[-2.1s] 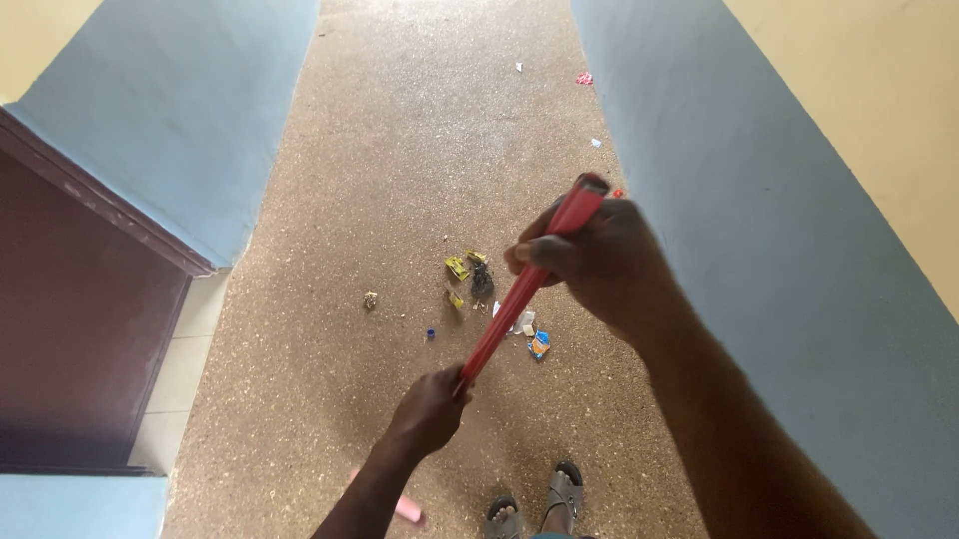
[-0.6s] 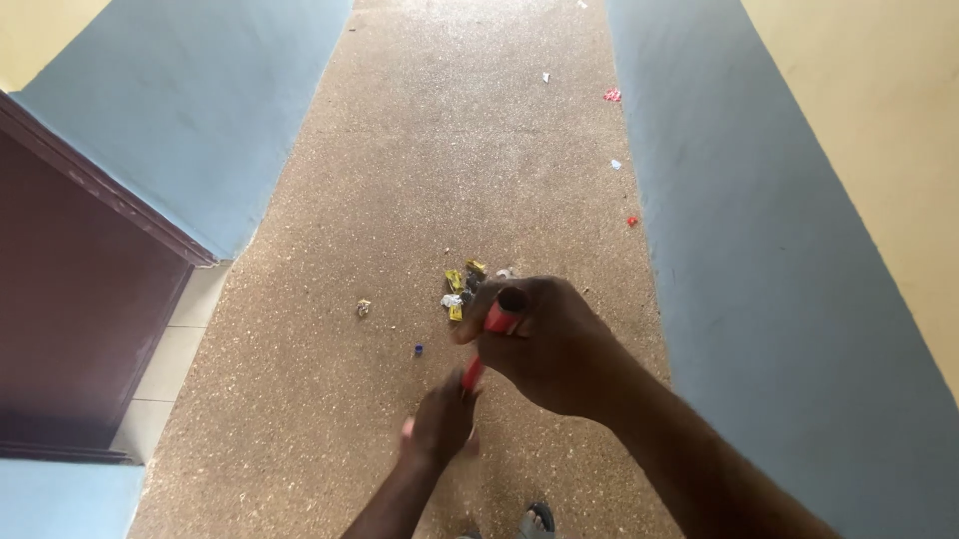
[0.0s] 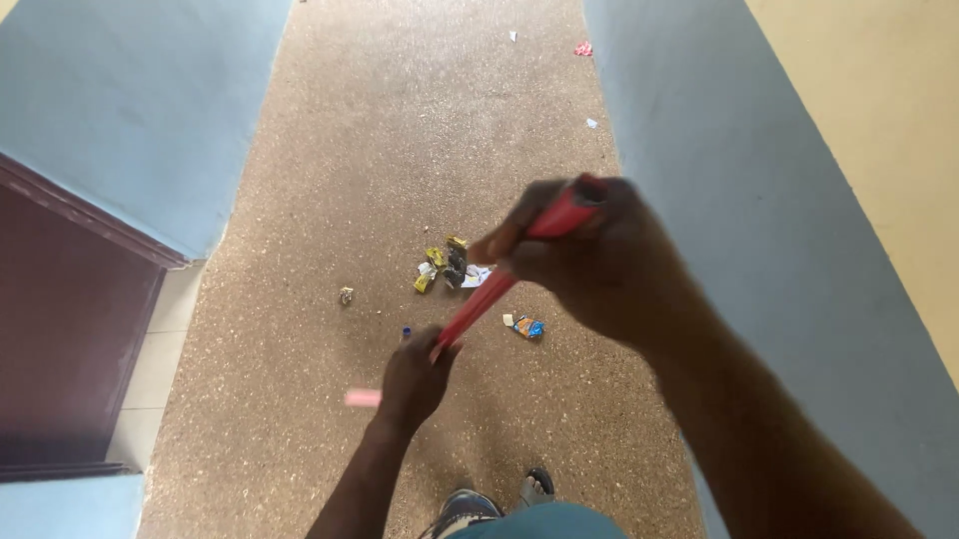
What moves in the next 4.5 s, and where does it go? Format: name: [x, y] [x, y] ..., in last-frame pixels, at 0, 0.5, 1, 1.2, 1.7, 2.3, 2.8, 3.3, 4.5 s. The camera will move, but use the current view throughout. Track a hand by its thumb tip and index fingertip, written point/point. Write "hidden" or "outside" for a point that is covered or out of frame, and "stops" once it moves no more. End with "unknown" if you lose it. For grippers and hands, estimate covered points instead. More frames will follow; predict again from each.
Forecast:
red-handled broom: [441, 346] [434, 339] [405, 246] [342, 294] [325, 330] [400, 203] [441, 268] [499, 230] [485, 194]
blue and orange wrapper: [529, 326] [529, 326] [529, 326] [529, 326] [529, 326] [529, 326] [529, 326] [479, 283] [456, 149]
crumpled white paper: [475, 275] [426, 199] [384, 133] [503, 205] stops
white plastic strip: hidden hidden [447, 163] [501, 191] [533, 207] stops
yellow and white wrapper: [424, 275] [424, 275] [357, 221] [305, 202] [305, 202] [348, 108] [484, 164] stops
long yellow wrapper: [436, 256] [436, 256] [436, 256] [436, 256] [436, 256] [358, 153] [384, 155] [384, 155] [366, 120]
small yellow wrapper: [456, 244] [456, 244] [456, 244] [456, 244] [456, 244] [456, 244] [456, 244] [456, 244] [388, 125]
blue bottle cap: [406, 332] [406, 332] hidden hidden hidden [441, 170] [491, 167] stops
small cream square scrap: [508, 319] [508, 319] [508, 319] [508, 319] [508, 319] [508, 319] [508, 319] hidden [406, 166]
left hand: [457, 345]/[448, 340] [448, 347]/[439, 344] [442, 268]/[438, 262] [380, 314]/[373, 309] [353, 350]/[347, 344] [437, 220]/[437, 211] [462, 287]/[463, 271] [523, 255]/[522, 245] [506, 225]/[512, 224]
right hand: [509, 259]/[507, 261] [443, 285]/[432, 284] [421, 172]/[416, 171] [379, 164]/[382, 170] [311, 260]/[307, 261] [372, 117]/[364, 107] [448, 176]/[445, 170] [495, 137]/[500, 132] [479, 90]/[488, 60]

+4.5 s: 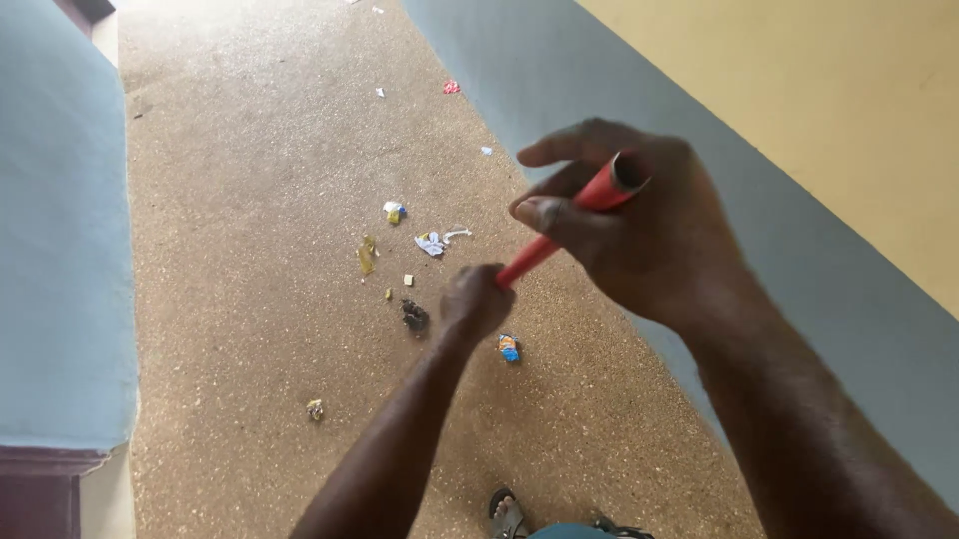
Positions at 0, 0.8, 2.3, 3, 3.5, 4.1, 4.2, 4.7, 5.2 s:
red-handled broom: [506, 279] [492, 169] [439, 46] [483, 52] outside outside outside outside outside
crumpled white paper: [430, 244] [430, 244] [430, 244] [430, 244] [436, 136] [416, 148] [418, 148] stops
white plastic strip: [457, 234] [457, 234] [457, 234] [457, 234] [444, 185] [411, 62] stops
long yellow wrapper: [366, 258] [354, 226] stops
small yellow wrapper: [370, 244] [359, 205] stops
small cream square scrap: [408, 280] [373, 245] stops
left hand: [505, 288]/[508, 283] [510, 229]/[515, 226] [450, 104]/[444, 111] [520, 101]/[527, 94] [461, 14]/[452, 16] [481, 16]/[475, 24] [470, 24]/[465, 33] [527, 33]/[527, 36] [499, 57]/[499, 42]
right hand: [539, 205]/[529, 167] [471, 123]/[456, 117] outside outside outside outside outside outside outside

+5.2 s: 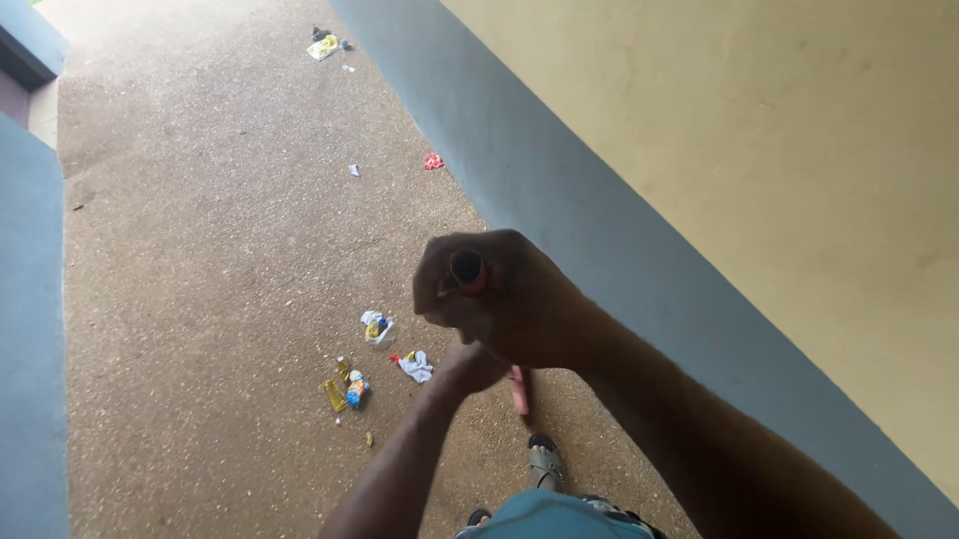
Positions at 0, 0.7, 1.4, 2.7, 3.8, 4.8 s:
red-handled broom: [482, 322] [360, 424] [361, 381] [394, 348] [351, 389] [312, 372]
crumpled black plastic: [385, 475] [385, 475] hidden [355, 331] hidden [323, 347]
left hand: [523, 347]/[521, 318] [384, 419]/[373, 394] [388, 385]/[383, 385] [399, 349]/[391, 342] [379, 383]/[368, 371] [360, 349]/[349, 342]
right hand: [433, 321]/[434, 312] [302, 299]/[331, 301] [326, 417]/[328, 417] [372, 367]/[372, 366] [332, 416]/[330, 403] [195, 329]/[215, 310]

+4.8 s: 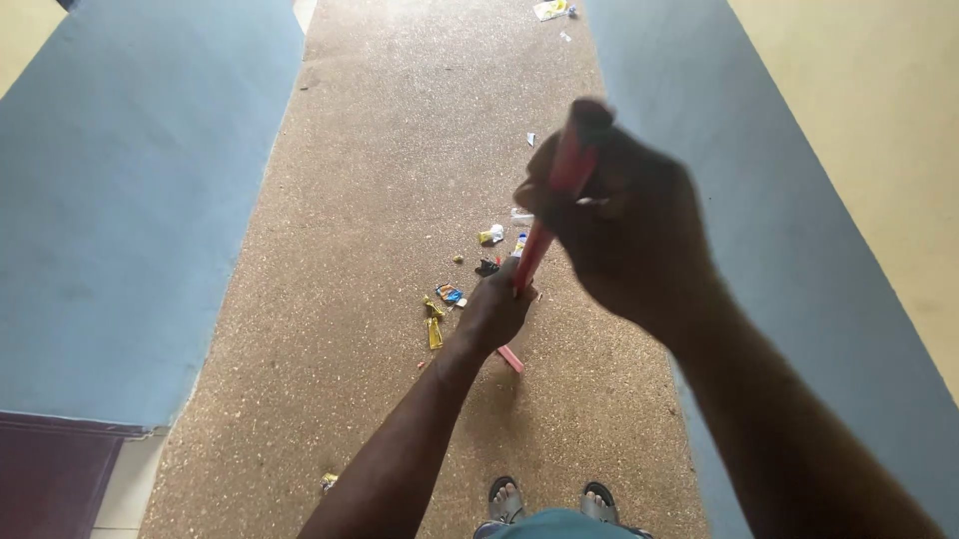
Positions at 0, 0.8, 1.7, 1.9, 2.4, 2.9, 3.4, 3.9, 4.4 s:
red-handled broom: [520, 284] [506, 324] [478, 349] [470, 342] [427, 332] [385, 381] [429, 332] outside [435, 401]
long yellow wrapper: [435, 334] [435, 334] [435, 334] [435, 334] [435, 334] [435, 334] [457, 230] [473, 200] [473, 200]
small yellow wrapper: [432, 307] [432, 307] [432, 307] [432, 307] [432, 307] [432, 293] [433, 279] [455, 248] [455, 248]
small crumpled wrapper ball: [328, 482] [328, 482] [328, 482] [328, 482] [351, 409] [375, 334] [399, 259] [413, 208] [413, 208]
left hand: [535, 289]/[526, 278] [524, 331]/[510, 327] [494, 356]/[488, 351] [513, 303]/[501, 276] [443, 335]/[436, 329] [403, 385]/[393, 382] [452, 326]/[443, 319] outside [459, 401]/[452, 384]
right hand: [521, 191]/[545, 182] [512, 242]/[516, 230] [441, 288]/[449, 290] [447, 331]/[441, 339] [494, 192]/[495, 183] [387, 319]/[387, 321] [457, 277]/[457, 276] [389, 468]/[393, 463] [408, 467]/[404, 462]

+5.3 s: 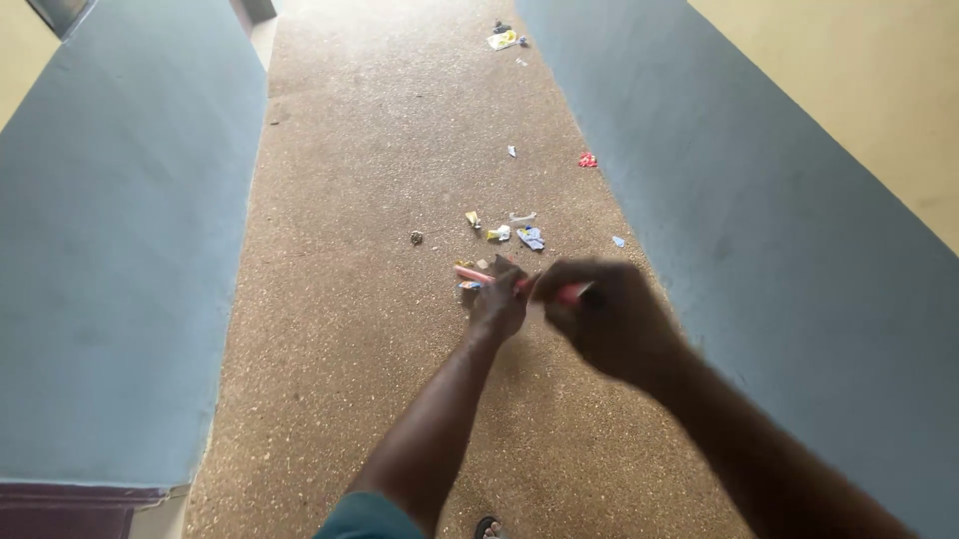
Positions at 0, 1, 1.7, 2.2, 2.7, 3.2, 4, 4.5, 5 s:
red-handled broom: [521, 286] [434, 278] [336, 328] [323, 289] [338, 202] [353, 367] [348, 354] [306, 488] [346, 368]
small cream square scrap: [482, 264] hidden [485, 221] stops
left hand: [531, 283]/[530, 282] [446, 295]/[440, 285] [353, 354]/[342, 354] [353, 316]/[347, 318] [379, 234]/[366, 237] [379, 383]/[365, 384] [373, 370]/[360, 355] [341, 492]/[326, 472] [379, 355]/[376, 351]
right hand: [539, 297]/[528, 302] [426, 222]/[426, 228] [358, 211]/[350, 212] [291, 210]/[292, 212] [335, 79]/[332, 77] [351, 268]/[346, 268] [363, 217]/[362, 213] [248, 414]/[251, 409] [333, 315]/[328, 309]

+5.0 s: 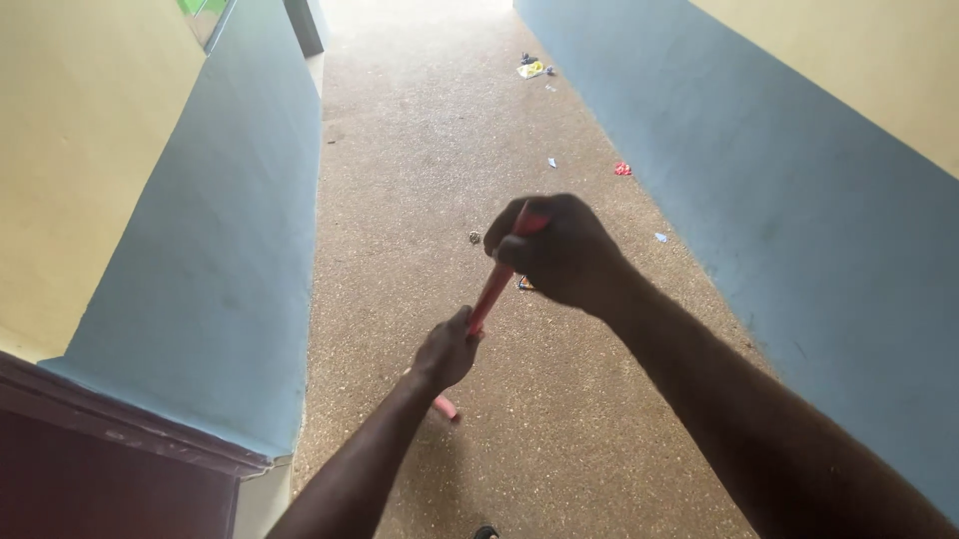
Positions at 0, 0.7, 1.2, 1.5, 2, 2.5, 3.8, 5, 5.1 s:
red-handled broom: [474, 323] [455, 423] [419, 423] [325, 507] [361, 434] [332, 443] [298, 440] [305, 516] [304, 508]
left hand: [480, 328]/[476, 326] [458, 414]/[450, 416] [436, 419]/[428, 414] [351, 500]/[339, 501] [379, 424]/[374, 421] [365, 431]/[356, 421] [329, 430]/[329, 432] [333, 508]/[318, 490] [331, 501]/[317, 483]
right hand: [503, 251]/[495, 250] [486, 380]/[485, 378] [469, 321]/[463, 322] [339, 368]/[344, 367] [376, 374]/[374, 371] [351, 340]/[351, 340] [323, 371]/[328, 370] [327, 419]/[332, 418] [331, 408]/[335, 406]

